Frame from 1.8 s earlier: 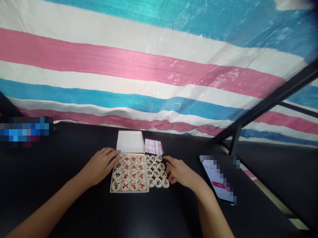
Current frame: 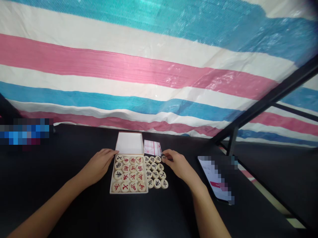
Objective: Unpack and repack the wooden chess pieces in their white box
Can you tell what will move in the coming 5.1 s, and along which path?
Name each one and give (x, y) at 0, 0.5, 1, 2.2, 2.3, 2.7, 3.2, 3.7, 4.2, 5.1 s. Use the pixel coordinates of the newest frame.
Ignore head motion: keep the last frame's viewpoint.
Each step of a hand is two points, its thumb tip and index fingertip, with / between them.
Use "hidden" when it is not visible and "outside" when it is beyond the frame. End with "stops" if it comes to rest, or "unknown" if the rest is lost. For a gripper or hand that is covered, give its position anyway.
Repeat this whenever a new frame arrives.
wooden chess piece, black character: (118, 175) (118, 175) (118, 175) (174, 162) (173, 167) (167, 168) stops
wooden chess piece, black character: (118, 165) (118, 165) (118, 165) (118, 165) (118, 165) (118, 165) (118, 165) (118, 165) (118, 166) (160, 157)
left hand: (112, 156)/(119, 153) (112, 157)/(119, 153) (109, 159)/(119, 153) (112, 160)/(120, 154) (112, 160)/(120, 154) (112, 160)/(120, 153) (110, 156)/(119, 150) (119, 168)/(114, 164) (119, 169)/(114, 164) (118, 159)/(121, 156)
right hand: (164, 158)/(161, 156) (170, 161)/(155, 154) (168, 159)/(154, 154) (174, 163)/(171, 156) (173, 168)/(170, 159) (169, 170)/(167, 160) (174, 162)/(163, 156) (176, 163)/(165, 155) (150, 161)/(142, 158) (162, 156)/(161, 153)

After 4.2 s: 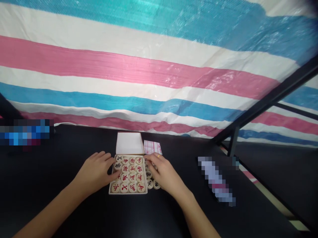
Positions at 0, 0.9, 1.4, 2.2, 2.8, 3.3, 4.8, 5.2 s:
wooden chess piece, black character: (118, 166) (159, 157) (174, 172) (169, 177) stops
wooden chess piece, black character: (119, 159) (119, 159) (120, 159) (120, 160) (133, 175) (176, 183) (172, 185) (172, 185)
left hand: (118, 169)/(114, 165) (117, 160)/(120, 156) (118, 163)/(121, 160) (120, 165)/(122, 164) (129, 180)/(131, 178) (118, 163)/(121, 163) (123, 172)/(125, 167) (123, 170)/(125, 167)
right hand: (149, 161)/(141, 158) (162, 156)/(160, 153) (175, 171)/(174, 170) (166, 169)/(168, 169) (134, 177)/(134, 176) (179, 181)/(180, 182) (162, 150)/(160, 148) (161, 152)/(158, 150)

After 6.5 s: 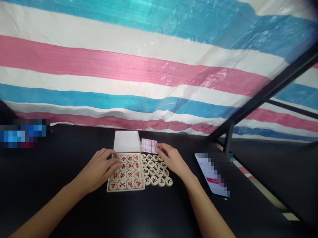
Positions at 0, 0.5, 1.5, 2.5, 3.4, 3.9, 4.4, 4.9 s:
wooden chess piece, red character: hidden (115, 167) (115, 165) (102, 168) (106, 166) stops
wooden chess piece, red character: (114, 176) (114, 176) (114, 176) (114, 176) (114, 176) (113, 175) (112, 174) (100, 179)
left hand: (120, 164)/(121, 165) (109, 156)/(109, 158) (118, 168)/(118, 165) (99, 171)/(106, 153) (115, 174)/(114, 170) (113, 173)/(113, 175) (119, 175)/(116, 176) (104, 175)/(97, 181)

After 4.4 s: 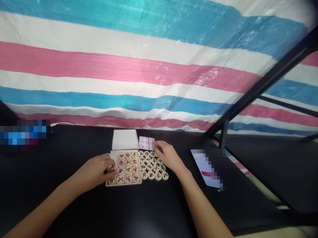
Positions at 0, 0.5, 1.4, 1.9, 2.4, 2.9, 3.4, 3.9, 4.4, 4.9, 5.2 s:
wooden chess piece, red character: (111, 170) (100, 174) (105, 170) stops
wooden chess piece, red character: (112, 180) (112, 180) (112, 180) (113, 179) (110, 177) (100, 183) (104, 178) stops
wooden chess piece, red character: (121, 156) (121, 156) (121, 156) (121, 156) (121, 156) (121, 156) (121, 156) (122, 155) (122, 155) (98, 157) (102, 155)
left hand: (118, 171)/(114, 172) (104, 171)/(97, 176) (103, 169)/(106, 152) (114, 179)/(115, 177) (114, 178)/(114, 178) (102, 181)/(96, 182) (109, 159)/(107, 166) (122, 157)/(122, 157) (117, 154)/(119, 154) (101, 159)/(102, 158) (104, 155)/(106, 155)
right hand: (155, 147)/(152, 146) (155, 147)/(152, 146) (154, 147)/(151, 147) (154, 147)/(150, 147) (153, 148)/(150, 147) (153, 148)/(150, 148) (153, 148)/(150, 148) (151, 148)/(148, 149) (150, 149)/(147, 150) (134, 162)/(130, 161) (131, 166)/(127, 166)

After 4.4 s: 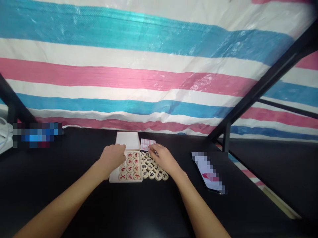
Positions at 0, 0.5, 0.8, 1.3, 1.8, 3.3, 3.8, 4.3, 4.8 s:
wooden chess piece, red character: (124, 154) (103, 156) (106, 153) hidden hidden (105, 153) stops
wooden chess piece, red character: (123, 160) (123, 160) (123, 160) (123, 161) (122, 161) (99, 160) (101, 163) (103, 161) hidden
left hand: (120, 153)/(121, 154) (105, 157)/(106, 157) (108, 154)/(110, 154) (120, 161)/(125, 160) (123, 163)/(123, 165) (101, 160)/(94, 162) (101, 165)/(102, 158) (103, 163)/(108, 155) (113, 157)/(115, 158)
right hand: (150, 149)/(148, 150) (135, 160)/(131, 159) (132, 165)/(128, 165) (142, 158)/(139, 158) (164, 150)/(161, 150) (161, 152)/(159, 155) (160, 152)/(159, 155) stops

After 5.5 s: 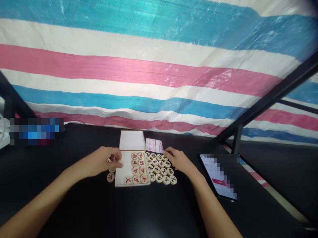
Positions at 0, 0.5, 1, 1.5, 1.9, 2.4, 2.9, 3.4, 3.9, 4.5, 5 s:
wooden chess piece, red character: (120, 163) (100, 177) (105, 168) stops
wooden chess piece, red character: (128, 180) (128, 180) (128, 180) (128, 180) (128, 180) (128, 180) (127, 178) (101, 177) hidden hidden (103, 179)
wooden chess piece, red character: (134, 156) (134, 156) (134, 156) (134, 156) (134, 156) (134, 156) (134, 156) (134, 156) (134, 156) (136, 155) (99, 152)
left hand: (121, 165)/(118, 164) (104, 175)/(95, 175) (109, 167)/(97, 173) (105, 182)/(92, 186) (109, 183)/(100, 188) (124, 174)/(123, 178) (126, 175)/(125, 178) (104, 177)/(97, 182) (126, 161)/(129, 161) (137, 157)/(135, 158) (103, 152)/(102, 153)

